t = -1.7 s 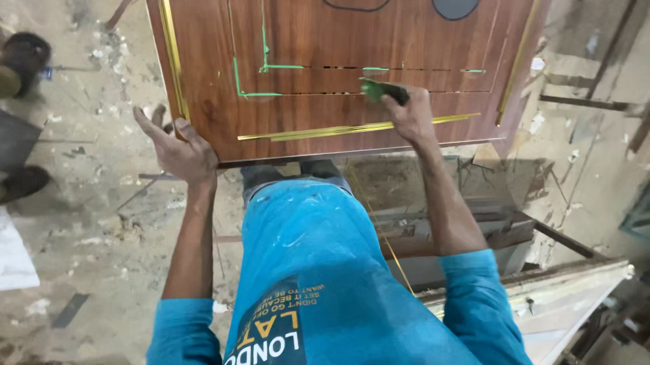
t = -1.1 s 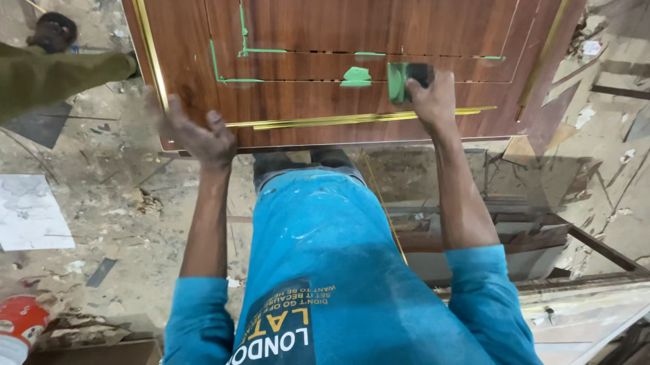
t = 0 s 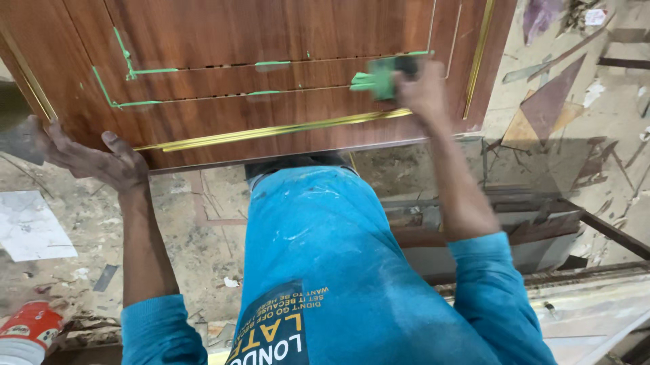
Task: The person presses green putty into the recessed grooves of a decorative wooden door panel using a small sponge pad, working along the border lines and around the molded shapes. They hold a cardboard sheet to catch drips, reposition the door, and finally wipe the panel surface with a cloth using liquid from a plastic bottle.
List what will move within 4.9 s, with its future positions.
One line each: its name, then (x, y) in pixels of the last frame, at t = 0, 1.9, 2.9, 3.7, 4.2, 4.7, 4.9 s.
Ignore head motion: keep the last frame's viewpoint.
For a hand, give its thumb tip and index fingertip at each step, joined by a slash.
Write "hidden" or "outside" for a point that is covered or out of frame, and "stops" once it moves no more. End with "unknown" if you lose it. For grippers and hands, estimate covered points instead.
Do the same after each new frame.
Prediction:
small dark putty scraper with green putty: (392, 76) outside (443, 75) outside (415, 14) (398, 17) (408, 36)
right hand: (393, 77)/(400, 70) (433, 4)/outside (448, 70)/(446, 67) outside (433, 9)/(411, 17) outside (421, 17)/(405, 17)

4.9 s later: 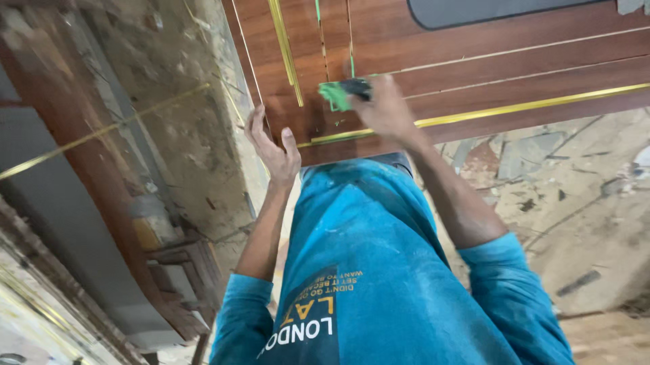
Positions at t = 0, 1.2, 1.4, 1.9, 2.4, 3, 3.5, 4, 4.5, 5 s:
small dark putty scraper with green putty: (345, 93) (490, 93) (467, 96) (499, 74) (465, 71) (553, 4) outside (586, 41) (618, 20) (578, 75)
left hand: (286, 128)/(258, 110) (283, 137)/(252, 115) (269, 136)/(238, 119) (268, 130)/(231, 115) (266, 132)/(233, 116) (367, 84)/(339, 58) outside outside (364, 124)/(331, 125) (359, 124)/(327, 124)
right hand: (363, 99)/(360, 85) (475, 103)/(474, 86) (470, 114)/(465, 90) (483, 82)/(487, 75) (464, 88)/(455, 68) (563, 7)/outside outside (607, 53)/(603, 36) (621, 28)/(621, 13) (589, 88)/(583, 70)

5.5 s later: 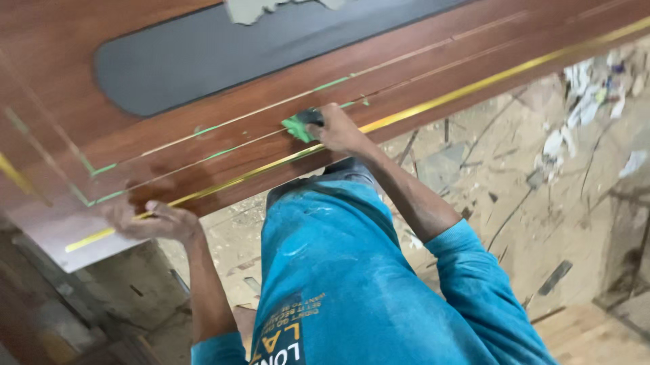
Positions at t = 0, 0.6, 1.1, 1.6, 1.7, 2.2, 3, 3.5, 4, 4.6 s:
small dark putty scraper with green putty: (304, 124) (440, 79) (410, 84) (434, 77) (475, 39) outside outside (500, 34) (502, 25) (555, 14)
left hand: (148, 208)/(118, 207) (178, 184)/(143, 201) (176, 174)/(140, 190) (175, 169)/(140, 187) (177, 171)/(143, 187) (271, 56)/(226, 42) (299, 35)/(257, 7) (375, 101)/(351, 105) (387, 97)/(361, 96) (391, 96)/(364, 95)
right hand: (330, 121)/(333, 110) (452, 96)/(444, 82) (430, 80)/(426, 72) (453, 80)/(440, 69) (470, 50)/(462, 45) outside outside (511, 48)/(501, 36) (513, 27)/(507, 20) (536, 28)/(527, 20)

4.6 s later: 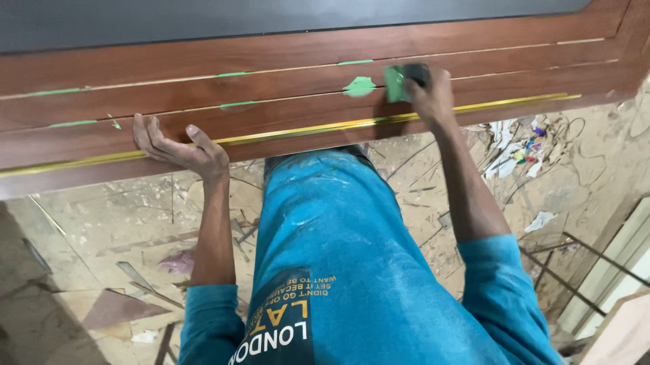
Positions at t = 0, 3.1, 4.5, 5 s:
small dark putty scraper with green putty: (406, 81) (403, 91) outside (528, 81)
right hand: (387, 90)/(382, 78) (416, 84)/(410, 81) outside (516, 86)/(515, 73)

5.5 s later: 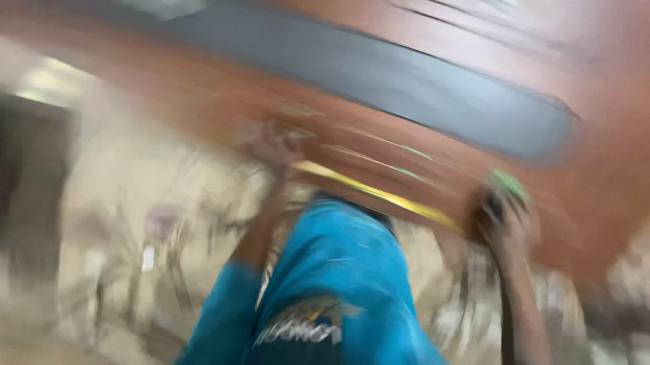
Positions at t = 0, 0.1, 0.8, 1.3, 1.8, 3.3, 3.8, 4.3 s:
small dark putty scraper with green putty: (502, 197) (505, 192) (554, 199) (568, 220) (527, 229) (581, 237) (472, 199) (505, 210)
left hand: (288, 138)/(265, 124) (289, 132)/(268, 119) (274, 129)/(255, 116) (240, 133)/(218, 124) (235, 129)/(221, 122) unknown
right hand: (486, 204)/(497, 189) (482, 193)/(493, 174) (551, 198)/(559, 189) (544, 220)/(542, 203) (552, 236)/(550, 217) (580, 239)/(577, 234) (484, 213)/(482, 198) (490, 214)/(494, 212)

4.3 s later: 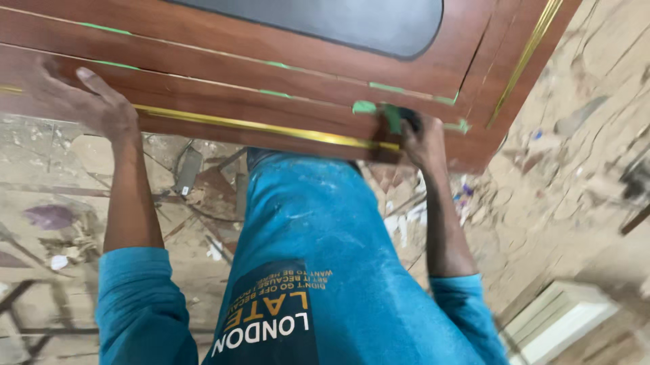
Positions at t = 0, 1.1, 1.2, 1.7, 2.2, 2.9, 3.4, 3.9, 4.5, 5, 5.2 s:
small dark putty scraper with green putty: (400, 120) outside outside (339, 67) (543, 95) (477, 55) (487, 15) (443, 20) outside outside outside
left hand: (86, 67)/(36, 54) outside outside outside (328, 127)/(303, 114) (461, 138)/(447, 131) (405, 161)/(388, 176) (404, 157)/(388, 165) (402, 166)/(390, 172) (398, 167)/(388, 174) (395, 170)/(388, 177)
right hand: (387, 126)/(390, 124) outside outside (349, 72)/(352, 54) (545, 104)/(551, 83) (499, 54)/(485, 47) (504, 20)/(489, 14) (461, 11)/(442, 12) outside outside outside

